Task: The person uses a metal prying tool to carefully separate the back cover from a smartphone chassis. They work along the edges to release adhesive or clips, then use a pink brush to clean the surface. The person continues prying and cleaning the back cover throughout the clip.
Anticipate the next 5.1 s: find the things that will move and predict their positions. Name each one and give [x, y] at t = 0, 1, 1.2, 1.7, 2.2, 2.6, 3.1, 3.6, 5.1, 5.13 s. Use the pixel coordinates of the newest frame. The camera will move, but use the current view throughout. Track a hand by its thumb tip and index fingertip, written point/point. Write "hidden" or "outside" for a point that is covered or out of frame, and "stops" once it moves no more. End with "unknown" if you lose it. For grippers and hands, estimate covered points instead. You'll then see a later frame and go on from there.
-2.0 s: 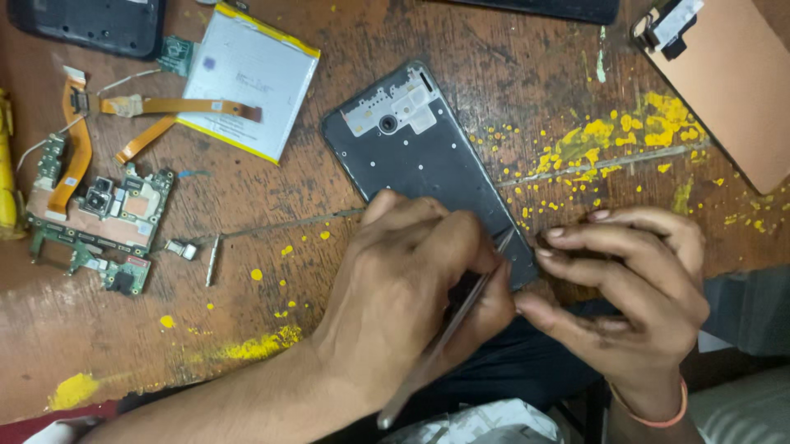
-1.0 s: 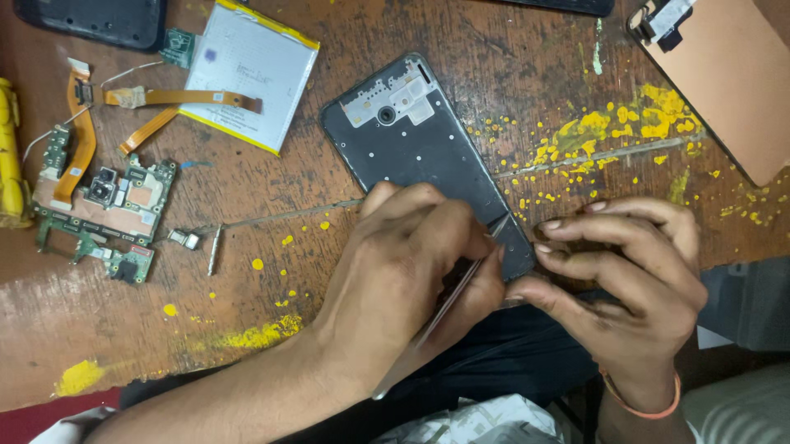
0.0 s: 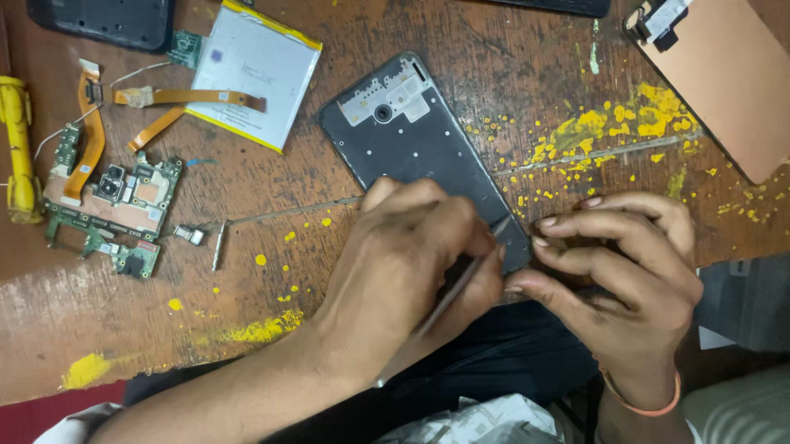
left hand: [496, 262]/[478, 254] [495, 261]/[476, 249] [495, 259]/[478, 244] [499, 260]/[481, 248] [498, 263]/[477, 246] [495, 269]/[476, 249] [491, 281]/[475, 246] [486, 260]/[479, 245] [477, 262]/[463, 239] [477, 262]/[463, 239]
right hand: [509, 277]/[543, 243] [510, 276]/[542, 241] [511, 275]/[542, 243] [510, 276]/[543, 241] [511, 275]/[542, 239] [511, 273]/[543, 241] [511, 275]/[543, 242] [511, 275]/[543, 242] [508, 214]/[520, 192] [508, 214]/[520, 192]

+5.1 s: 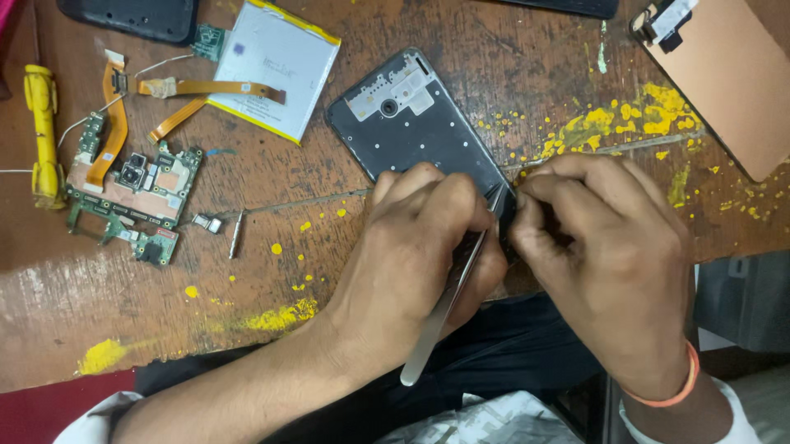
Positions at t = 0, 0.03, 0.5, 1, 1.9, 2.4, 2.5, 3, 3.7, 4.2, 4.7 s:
left hand: [491, 253]/[479, 229] [491, 253]/[479, 229] [491, 263]/[480, 235] [502, 265]/[489, 243] [498, 248]/[486, 237] [505, 253]/[493, 239] [502, 249]/[493, 235] [505, 251]/[494, 237] [499, 248]/[486, 237] [502, 249]/[490, 234] [505, 248]/[493, 237]
right hand: [520, 207]/[533, 186] [521, 207]/[533, 186] [568, 179]/[583, 176] [512, 256]/[541, 204] [511, 260]/[538, 202] [511, 255]/[538, 202] [513, 255]/[537, 202] [515, 255]/[538, 203] [514, 260]/[545, 211] stops

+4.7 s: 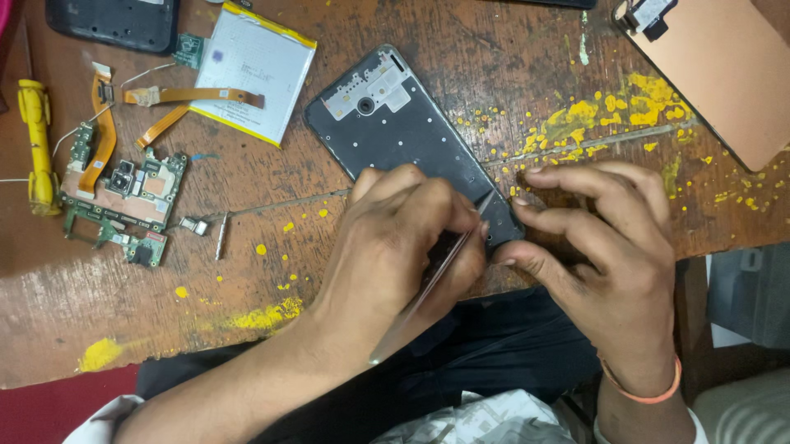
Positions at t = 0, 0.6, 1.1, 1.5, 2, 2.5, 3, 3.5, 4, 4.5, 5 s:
metal tweezers: [434, 277] [432, 284] [434, 280] [408, 272] [410, 270] [420, 273] [439, 295] [441, 292] [441, 292] [448, 303] [443, 293]
left hand: [481, 245]/[466, 235] [476, 253]/[463, 237] [480, 252]/[465, 234] [462, 230]/[442, 216] [458, 224]/[436, 220] [463, 235]/[440, 229] [484, 260]/[472, 244] [486, 256]/[469, 242] [488, 259]/[472, 246] [494, 270]/[483, 259] [489, 257]/[477, 242]
right hand: [495, 257]/[523, 211] [493, 255]/[529, 197] [493, 259]/[510, 182] [503, 263]/[504, 187] [498, 263]/[502, 191] [501, 260]/[511, 206] [516, 264]/[542, 219] [513, 257]/[536, 218] [509, 257]/[537, 219] [509, 255]/[533, 221] [510, 254]/[535, 226]

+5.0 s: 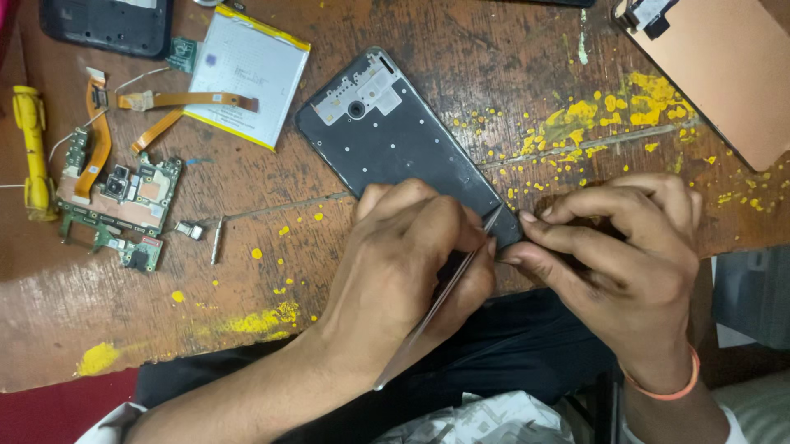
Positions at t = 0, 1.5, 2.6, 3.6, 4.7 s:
right hand: [509, 256]/[534, 228] [510, 258]/[530, 229] [492, 272]/[514, 231] [492, 271]/[515, 232] [499, 265]/[518, 240]

